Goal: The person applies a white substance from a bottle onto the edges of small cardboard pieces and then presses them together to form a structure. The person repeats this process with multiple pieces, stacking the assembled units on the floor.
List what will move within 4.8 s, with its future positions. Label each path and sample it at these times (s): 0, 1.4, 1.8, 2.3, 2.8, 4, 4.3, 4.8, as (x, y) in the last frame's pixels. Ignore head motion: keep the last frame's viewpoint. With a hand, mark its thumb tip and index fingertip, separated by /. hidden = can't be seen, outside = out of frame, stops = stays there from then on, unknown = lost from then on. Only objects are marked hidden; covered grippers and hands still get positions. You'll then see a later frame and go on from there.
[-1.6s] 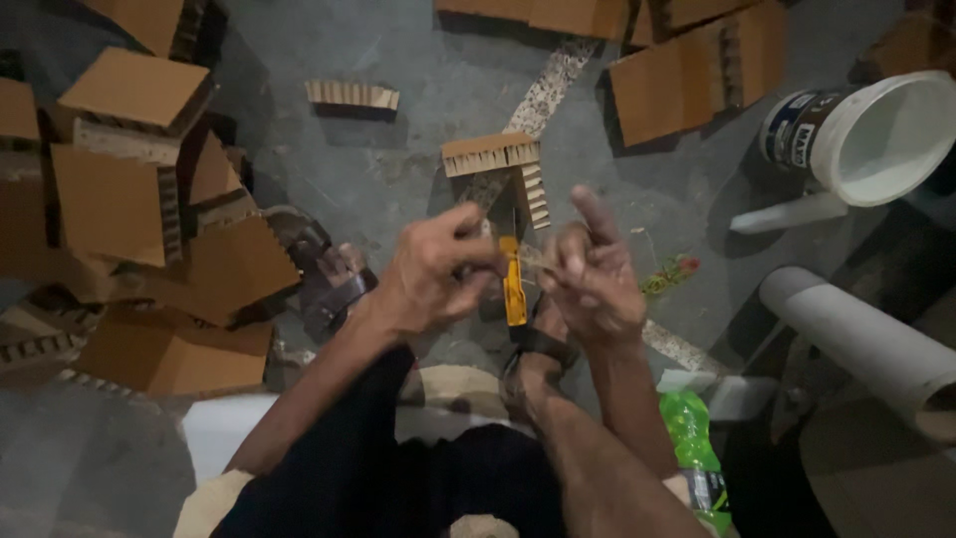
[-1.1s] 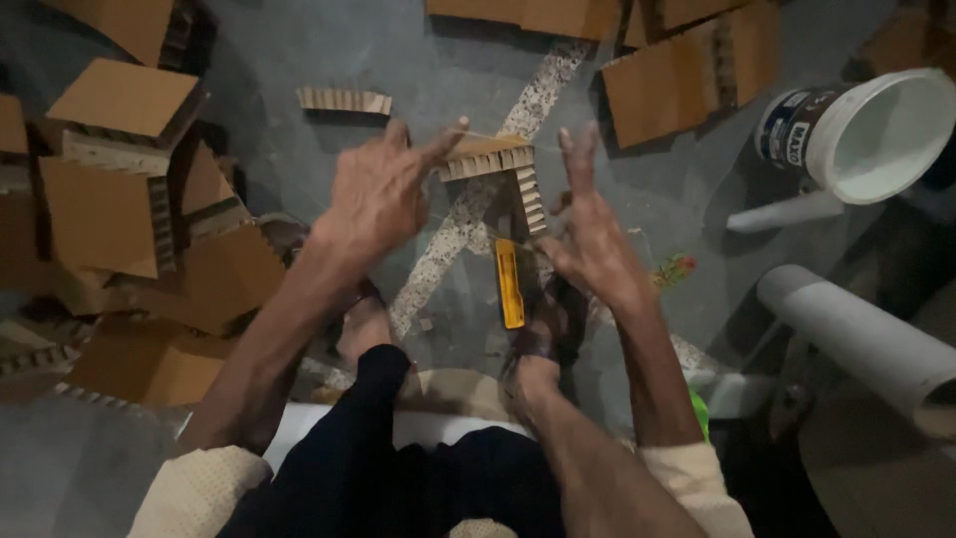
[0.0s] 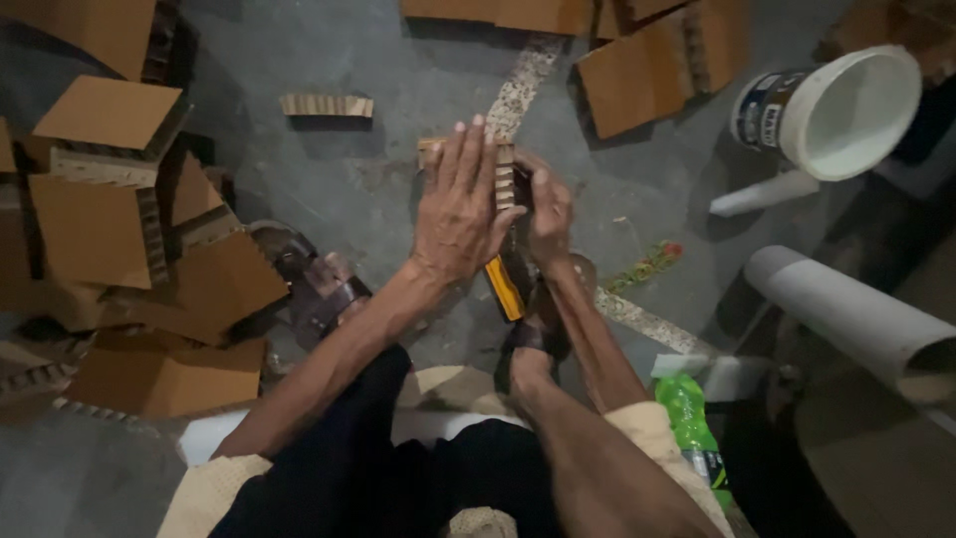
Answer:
L-shaped honeycomb cardboard piece: (490, 172) (597, 157) hidden hidden hidden hidden hidden hidden
L-shaped honeycomb cardboard piece: (662, 69) (662, 69) (662, 69) (626, 93) (614, 106) (539, 155) (527, 157) (530, 156)
left hand: (520, 211)/(487, 135) (424, 180)/(416, 146) (453, 208)/(446, 177) (468, 220)/(468, 183) (497, 179)/(498, 125) (467, 194)/(491, 145) (495, 174)/(495, 145) (486, 156)/(491, 120)
right hand: (543, 170)/(514, 154) (675, 136)/(663, 152) (741, 60)/(766, 29) (676, 96)/(713, 78) (650, 121)/(689, 95) (560, 183)/(578, 156) (542, 185)/(557, 171) (535, 190)/(554, 164)

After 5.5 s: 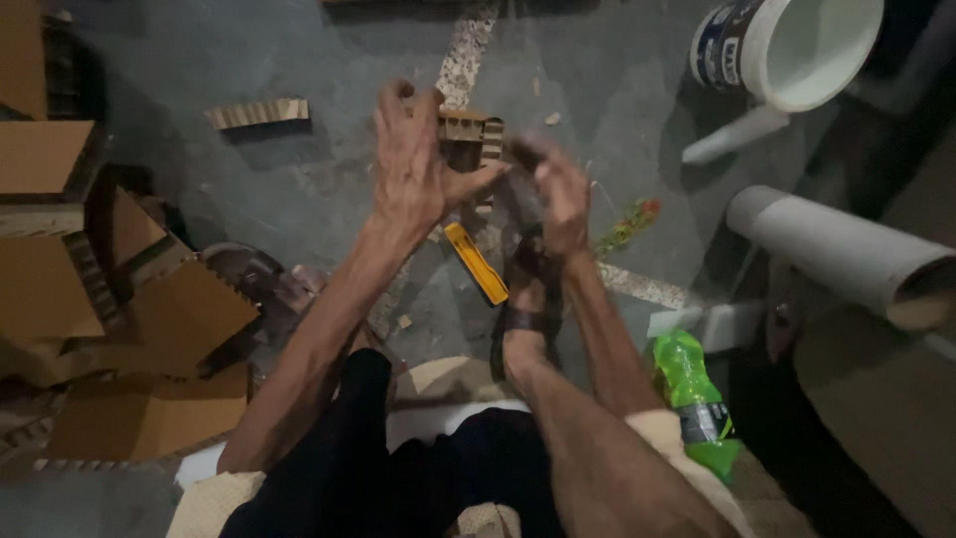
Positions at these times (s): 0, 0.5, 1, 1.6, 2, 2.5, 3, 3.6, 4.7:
L-shaped honeycomb cardboard piece: (472, 142) (468, 136) (475, 119) (475, 124) (479, 125) (482, 132) (485, 134) (478, 134) (477, 139)
left hand: (502, 168)/(434, 98) (503, 176)/(400, 85) (487, 175)/(430, 39) (486, 174)/(474, 68) (506, 163)/(464, 72) (498, 159)/(451, 71) (493, 161)/(454, 76) (480, 155)/(444, 85) (504, 184)/(463, 88)
right hand: (535, 170)/(511, 143) (525, 114)/(491, 110) (523, 136)/(509, 122) (531, 152)/(509, 127) (530, 158)/(511, 134) (523, 144)/(505, 124) (526, 145)/(507, 129) (617, 184)/(617, 168) (638, 211)/(668, 184)

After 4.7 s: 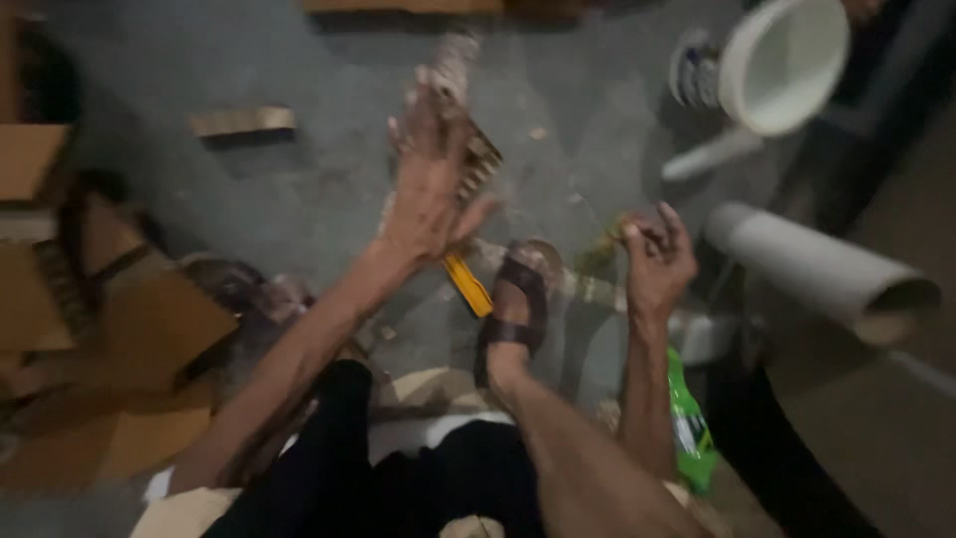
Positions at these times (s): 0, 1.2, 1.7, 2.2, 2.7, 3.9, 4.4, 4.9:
L-shaped honeycomb cardboard piece: (472, 152) (460, 160) (520, 126) (523, 132) (511, 135) (510, 156) stops
thin rubber band: (630, 227) (503, 195) (523, 149) (517, 150) (504, 153) (489, 190) (491, 188) hidden
left hand: (498, 197)/(460, 103) (428, 129)/(481, 83) (457, 126)/(465, 97) (428, 142)/(474, 77) (430, 145)/(453, 108) (473, 142)/(500, 115) (475, 150)/(503, 118) (472, 154)/(501, 119)
right hand: (628, 227)/(658, 202) (531, 233)/(571, 175) (519, 227)/(605, 139) (532, 203)/(639, 85) (528, 207)/(614, 76) (500, 196)/(547, 155) (505, 202)/(552, 157) (514, 180)/(529, 123)

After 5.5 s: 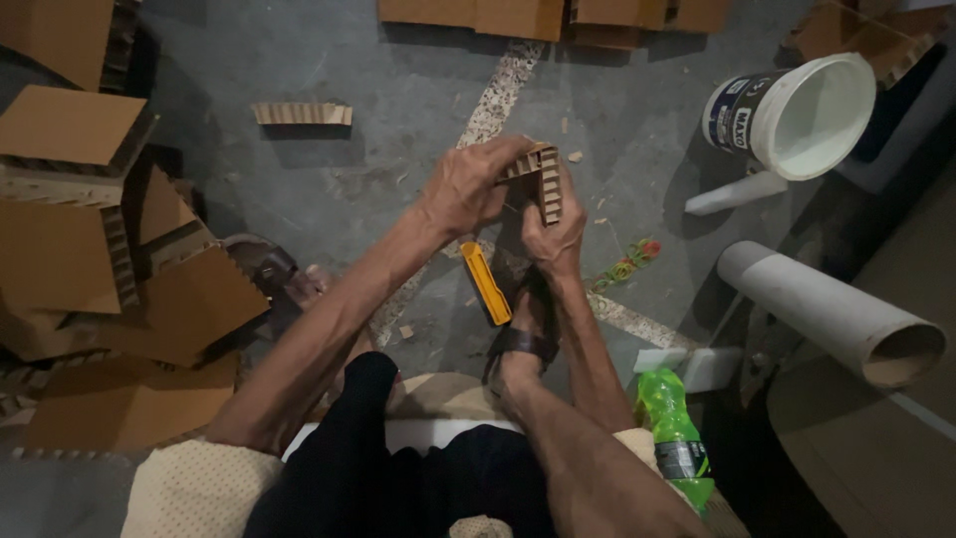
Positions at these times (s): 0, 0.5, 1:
left hand: (501, 175)/(527, 144) (511, 177)/(528, 144) (445, 76)/(394, 19)
right hand: (537, 205)/(549, 155) (537, 200)/(551, 161) (564, 216)/(577, 200)

